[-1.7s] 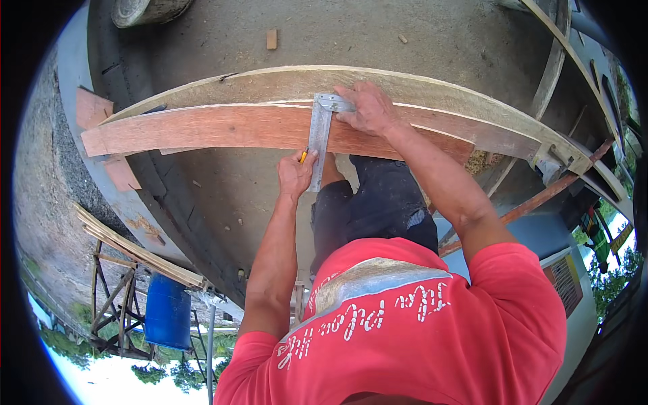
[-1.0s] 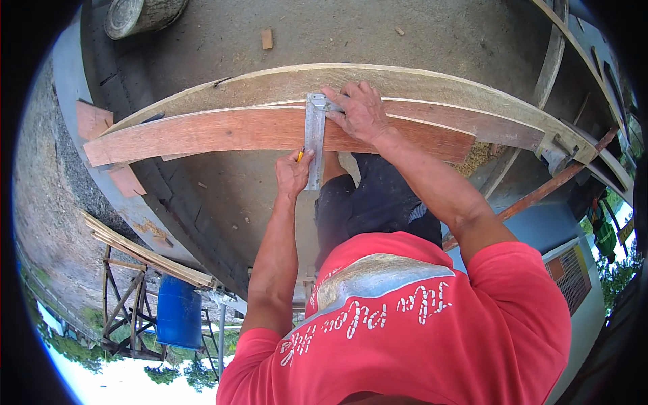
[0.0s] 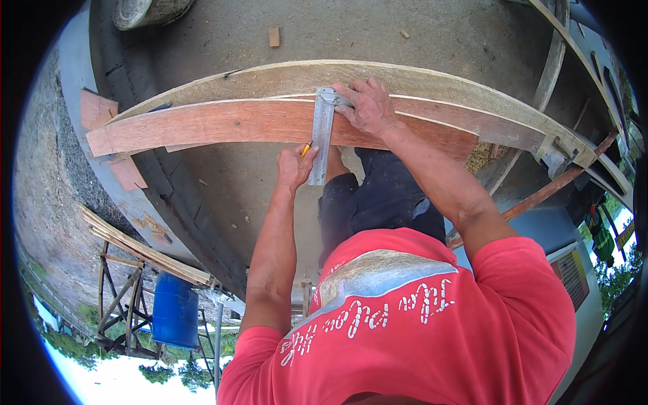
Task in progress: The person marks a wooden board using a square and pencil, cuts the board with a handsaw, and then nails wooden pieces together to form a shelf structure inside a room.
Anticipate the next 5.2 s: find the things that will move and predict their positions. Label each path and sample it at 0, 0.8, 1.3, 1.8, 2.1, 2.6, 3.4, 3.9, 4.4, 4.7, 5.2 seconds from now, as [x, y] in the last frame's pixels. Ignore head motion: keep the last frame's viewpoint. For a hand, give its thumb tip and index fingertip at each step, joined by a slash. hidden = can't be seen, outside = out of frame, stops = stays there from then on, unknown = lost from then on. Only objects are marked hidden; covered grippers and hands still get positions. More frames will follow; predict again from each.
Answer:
metal try square: [323, 122] [324, 121] [325, 120] [326, 119] [325, 120] [369, 127] [390, 93] [264, 125] [191, 129] [150, 190] [130, 183]
yellow pencil: [305, 151] [311, 125] [308, 152] [312, 120] [303, 183] [198, 259] outside hidden hidden hidden hidden
left hand: [317, 148]/[311, 149] [313, 126]/[315, 111] [304, 167]/[311, 153] [314, 127]/[317, 110] [300, 187]/[305, 178] [201, 277]/[194, 256] outside unknown

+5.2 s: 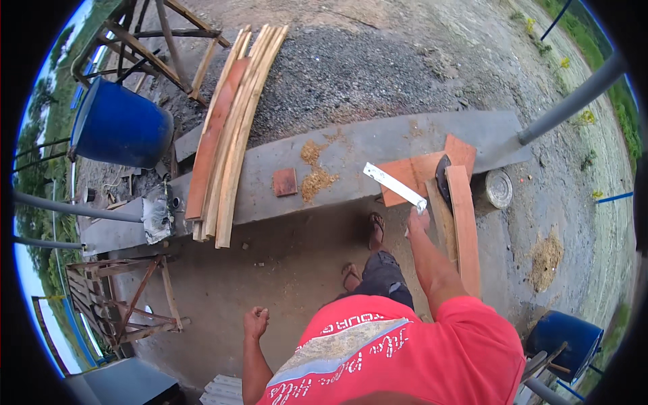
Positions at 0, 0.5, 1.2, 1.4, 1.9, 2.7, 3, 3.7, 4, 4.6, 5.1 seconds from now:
long reddish plywood board: [467, 243] [467, 243] [467, 243] [467, 243] [467, 243] [467, 243] [467, 243] [432, 295] [432, 291] [461, 283] [453, 295]
metal try square: [403, 191] [393, 166] [393, 157] stops
black-handled handsaw: [442, 178] [442, 178] [442, 178] [442, 178] [442, 178] [442, 178] [442, 178] [442, 178] [438, 190] [454, 216] [445, 237]
left hand: [268, 311]/[266, 311] [294, 286]/[290, 289] [285, 241]/[281, 243] [277, 245]/[274, 246] [298, 261]/[293, 258] [414, 225]/[407, 221] [422, 186]/[431, 176] [419, 178]/[432, 173] [419, 177]/[433, 174] [431, 184]/[439, 182] [401, 213]/[403, 204]
right hand: [416, 209]/[419, 211] [404, 183]/[411, 186] [405, 219]/[416, 215] [388, 264]/[394, 275] [408, 302]/[411, 307] [427, 354]/[442, 355] [443, 354]/[458, 358] [450, 325]/[471, 314] [452, 323]/[471, 312] [473, 334]/[495, 324] [469, 326]/[490, 321]

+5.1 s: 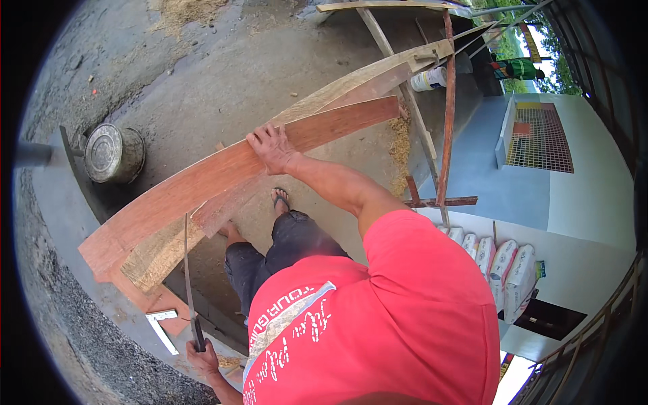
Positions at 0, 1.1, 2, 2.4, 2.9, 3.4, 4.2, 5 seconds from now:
long reddish plywood board: [235, 164] [424, 119] [416, 100] [412, 102] [415, 121] [430, 134] [431, 130] [456, 112]
black-handled handsaw: [188, 283] [339, 143] [409, 101] [415, 91] [439, 120] [456, 143] [444, 155] [443, 131]
left hand: [205, 341]/[198, 345] [295, 197]/[282, 198] [402, 136]/[392, 135] [410, 115]/[403, 115] [435, 142]/[427, 139] [450, 161]/[444, 157] [449, 182]/[441, 182] [441, 141]/[435, 137]
right hand: [268, 164]/[254, 136] [415, 136]/[425, 116] [408, 112]/[417, 99] [405, 116]/[413, 104] [422, 156]/[426, 140] [440, 168]/[443, 153] [434, 159]/[438, 139] [445, 122]/[454, 115]

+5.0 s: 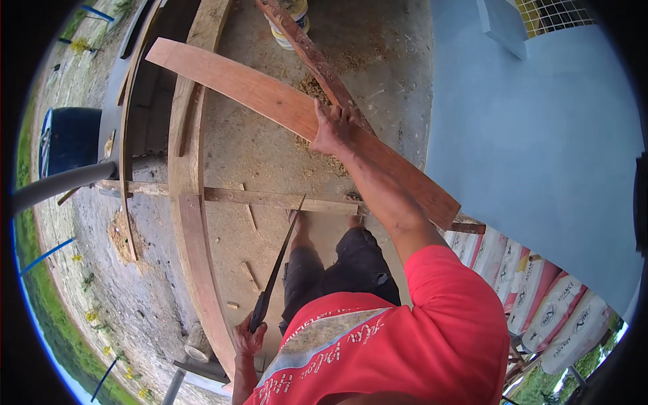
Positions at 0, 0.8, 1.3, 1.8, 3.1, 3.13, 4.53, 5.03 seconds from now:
long reddish plywood board: [304, 114] [396, 185] [405, 218] [400, 217] [402, 226] [403, 227] [407, 242] [402, 240]
black-handled handsaw: [276, 266] [245, 230] [333, 247] [348, 259] [413, 275] [413, 276] [424, 286] [424, 286]
left hand: [266, 325]/[261, 316] [208, 286]/[205, 276] [290, 320]/[281, 311] [313, 324]/[306, 311] [368, 327]/[372, 309] [368, 327]/[373, 309] [398, 326]/[402, 310] [397, 329]/[401, 312]
right hand: [316, 145]/[321, 100] [391, 224]/[418, 197] [402, 256]/[424, 233] [403, 246]/[424, 229] [431, 245]/[428, 252] [432, 245]/[429, 252] [425, 253]/[421, 258] [422, 253]/[417, 257]

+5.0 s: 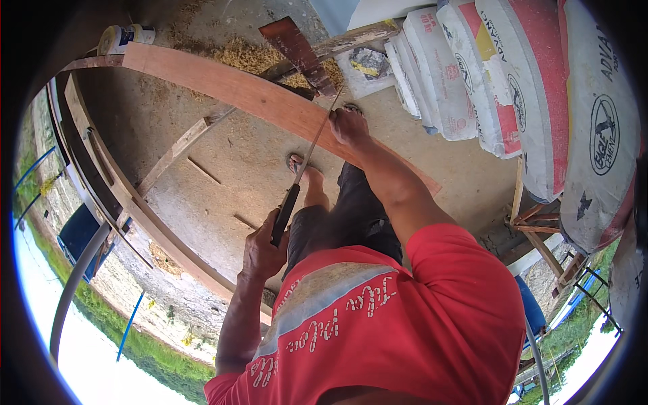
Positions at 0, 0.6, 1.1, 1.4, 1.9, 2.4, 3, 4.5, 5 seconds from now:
black-handled handsaw: [307, 157] [319, 134] [311, 148] [322, 130] [316, 128] [315, 134] [319, 118] [314, 137] [309, 149]
left hand: [286, 235]/[277, 209] [294, 197]/[289, 176] [284, 215]/[280, 195] [297, 195]/[291, 175] [287, 190]/[286, 172] [284, 198]/[283, 180] [292, 181]/[290, 162] [288, 196]/[286, 177] [282, 212]/[280, 189]
right hand: [334, 113]/[340, 120] [332, 117]/[339, 120] [330, 119]/[339, 119] [332, 118]/[336, 118] [327, 119]/[336, 119] [328, 121]/[337, 121] [323, 122]/[333, 118] [333, 121]/[341, 123] [334, 120]/[341, 117]

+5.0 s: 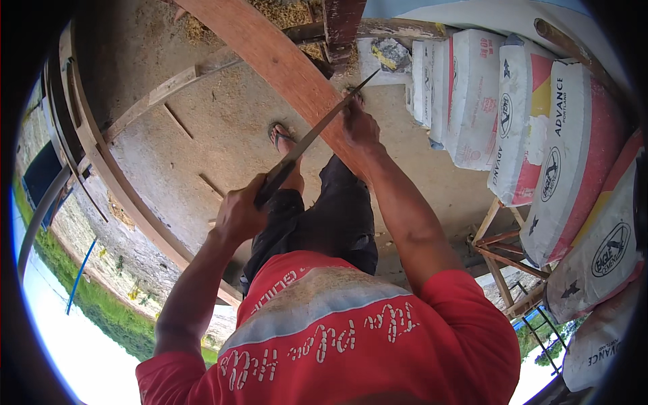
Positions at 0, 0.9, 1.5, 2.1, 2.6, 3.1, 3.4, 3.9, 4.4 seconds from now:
long reddish plywood board: [306, 89] [311, 88] [312, 89] [300, 92] [297, 93] [292, 85] [227, 102] [167, 138] [145, 118]
black-handled handsaw: [314, 134] [296, 161] [310, 143] [334, 106] [329, 107] [338, 145] [277, 173] [157, 155] [134, 106]
left hand: [266, 198]/[268, 171] [250, 229]/[250, 200] [263, 208]/[264, 180] [286, 168]/[289, 143] [281, 172]/[284, 151] [301, 210]/[300, 180] [262, 241]/[257, 213] [176, 212]/[168, 192] [147, 157]/[145, 144]
right hand: [345, 107]/[351, 105] [350, 111]/[357, 101] [348, 106]/[354, 99] [341, 105]/[348, 103] [340, 105]/[346, 106] [348, 136]/[353, 130] [308, 147]/[316, 140] [188, 125]/[208, 117] [161, 102]/[174, 86]

